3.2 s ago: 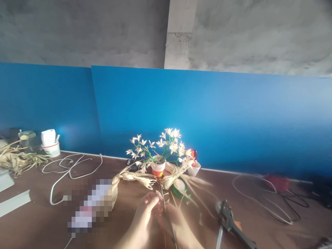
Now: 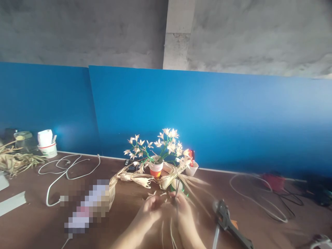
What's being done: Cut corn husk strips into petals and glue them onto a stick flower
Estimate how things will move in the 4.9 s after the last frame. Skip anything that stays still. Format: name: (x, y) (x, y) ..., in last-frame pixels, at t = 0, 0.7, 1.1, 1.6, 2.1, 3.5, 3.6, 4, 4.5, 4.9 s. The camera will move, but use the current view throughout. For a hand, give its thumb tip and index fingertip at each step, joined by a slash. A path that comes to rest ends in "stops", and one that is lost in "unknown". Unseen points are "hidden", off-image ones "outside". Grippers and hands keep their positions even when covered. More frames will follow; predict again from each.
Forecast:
black-handled scissors: (175, 199) (169, 201) (163, 205) (167, 203) (167, 202) (163, 206) stops
small corn husk piece: (164, 198) (162, 198) (156, 195) (158, 197) (162, 200) (158, 198) stops
left hand: (168, 206)/(165, 204) (161, 196)/(160, 196) (158, 195)/(153, 187) (159, 196)/(157, 192) (164, 204)/(161, 203) (159, 196)/(157, 202) (159, 196)/(157, 202) (159, 196)/(158, 202) (158, 196)/(156, 200) (156, 197)/(156, 200)
right hand: (167, 203)/(169, 200) (157, 208)/(162, 206) (155, 218)/(156, 218) (160, 208)/(160, 209) (166, 209)/(163, 202) (159, 216)/(156, 217) (158, 216)/(155, 216) (157, 215)/(154, 216) (154, 215)/(155, 222) (154, 215)/(156, 224)

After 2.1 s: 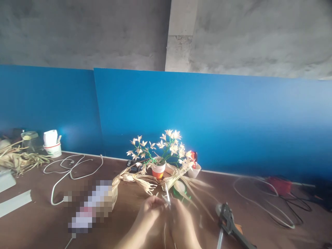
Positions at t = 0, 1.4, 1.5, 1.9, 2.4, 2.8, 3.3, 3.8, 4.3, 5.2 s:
black-handled scissors: (169, 203) (165, 207) (165, 208) (165, 208) (165, 208) (165, 209) (164, 209) (173, 199) (179, 199) (180, 197)
small corn husk piece: (164, 201) (161, 200) (161, 200) (160, 200) (160, 200) (159, 201) (158, 202) (154, 200) (160, 202) (166, 204)
left hand: (167, 205)/(164, 205) (162, 198)/(160, 203) (162, 198)/(160, 203) (161, 197)/(160, 204) (160, 197)/(159, 202) (159, 198)/(158, 201) (158, 200)/(157, 201) (156, 213)/(157, 214) (159, 208)/(166, 209) (172, 209)/(169, 216)
right hand: (168, 210)/(165, 204) (161, 218)/(158, 218) (160, 218)/(157, 218) (159, 217)/(156, 218) (156, 216)/(157, 224) (156, 216)/(159, 226) (159, 222)/(163, 226) (170, 209)/(167, 207) (174, 203)/(173, 201) (172, 205)/(172, 199)

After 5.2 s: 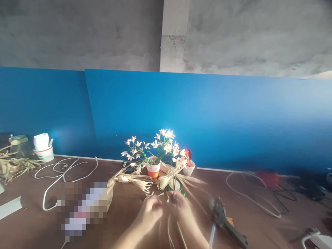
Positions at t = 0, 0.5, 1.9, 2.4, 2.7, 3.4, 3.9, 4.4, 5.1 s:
black-handled scissors: (174, 195) (173, 196) (172, 196) (163, 203) (160, 205) stops
small corn husk piece: (161, 202) (161, 205) (161, 198) (157, 197) (156, 197) (156, 197) stops
left hand: (166, 206)/(164, 214) (168, 208)/(162, 215) (164, 202)/(161, 207) (157, 194)/(156, 200) (157, 196)/(155, 200) stops
right hand: (167, 202)/(167, 197) (166, 206)/(165, 198) (165, 199)/(166, 198) (156, 211)/(155, 212) (155, 216)/(152, 215) (154, 214)/(154, 218) (153, 213)/(154, 220) (152, 213)/(156, 221) (154, 216)/(154, 222)

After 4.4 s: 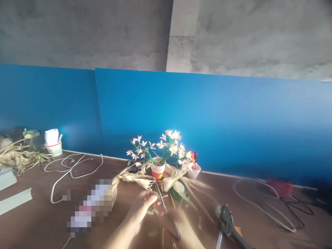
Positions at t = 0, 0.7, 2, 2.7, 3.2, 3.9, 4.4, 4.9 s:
black-handled scissors: (165, 209) (165, 209) (165, 211) (165, 214) (173, 206) (174, 201) (174, 202) (177, 198)
small corn husk piece: (158, 198) (158, 199) (157, 204) (157, 205) (157, 201) (154, 200) (160, 201) (164, 202)
left hand: (158, 195)/(158, 200) (159, 196)/(158, 200) (157, 203)/(157, 205) (156, 206)/(158, 209) (157, 210)/(154, 208) (148, 210)/(152, 209) (159, 212)/(162, 214) (169, 207)/(168, 213)
right hand: (156, 215)/(159, 223) (158, 218)/(158, 225) (161, 228)/(163, 232) (166, 233)/(167, 236) (165, 214)/(166, 216) (167, 207)/(169, 212) (166, 209)/(167, 210) (171, 207)/(171, 202)

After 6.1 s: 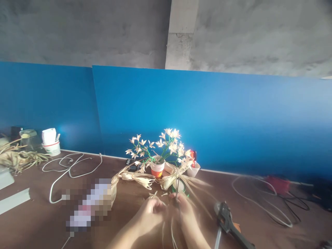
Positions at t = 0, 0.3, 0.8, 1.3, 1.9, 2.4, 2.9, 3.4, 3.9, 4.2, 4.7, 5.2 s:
black-handled scissors: (176, 196) (176, 196) (164, 201) (165, 202) (165, 202) (165, 202) (164, 202) (164, 202) (164, 201) stops
small corn husk piece: (162, 203) (165, 199) (160, 195) (160, 194) (160, 193) (161, 193) (160, 194) (160, 193) (160, 193) (160, 195) stops
left hand: (170, 215)/(166, 216) (168, 204)/(165, 210) (161, 196)/(159, 201) (161, 194)/(160, 201) (162, 195)/(161, 201) (162, 195)/(160, 201) (162, 194)/(160, 202) (162, 195)/(160, 203) (162, 193)/(161, 201) (161, 194)/(160, 200) stops
right hand: (169, 205)/(169, 200) (168, 201)/(168, 201) (159, 218)/(156, 212) (158, 214)/(155, 211) unknown

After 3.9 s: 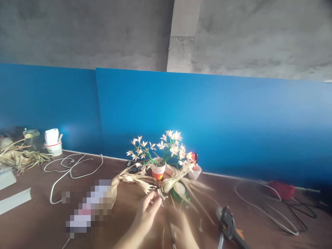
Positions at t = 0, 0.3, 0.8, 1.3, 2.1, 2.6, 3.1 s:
small corn husk piece: (161, 196) (161, 198) (160, 199) (160, 199) (159, 201) (156, 202) (159, 198)
left hand: (163, 196)/(162, 205) (162, 197)/(161, 204) (162, 199)/(161, 204) (162, 200)/(160, 204) (160, 202)/(160, 205) (156, 203)/(159, 206) (160, 196)/(157, 200)
right hand: (159, 216)/(158, 217) (159, 218)/(157, 219) (159, 220)/(156, 221) (159, 222)/(157, 222) (157, 222)/(156, 224) (156, 226)/(157, 231) unknown

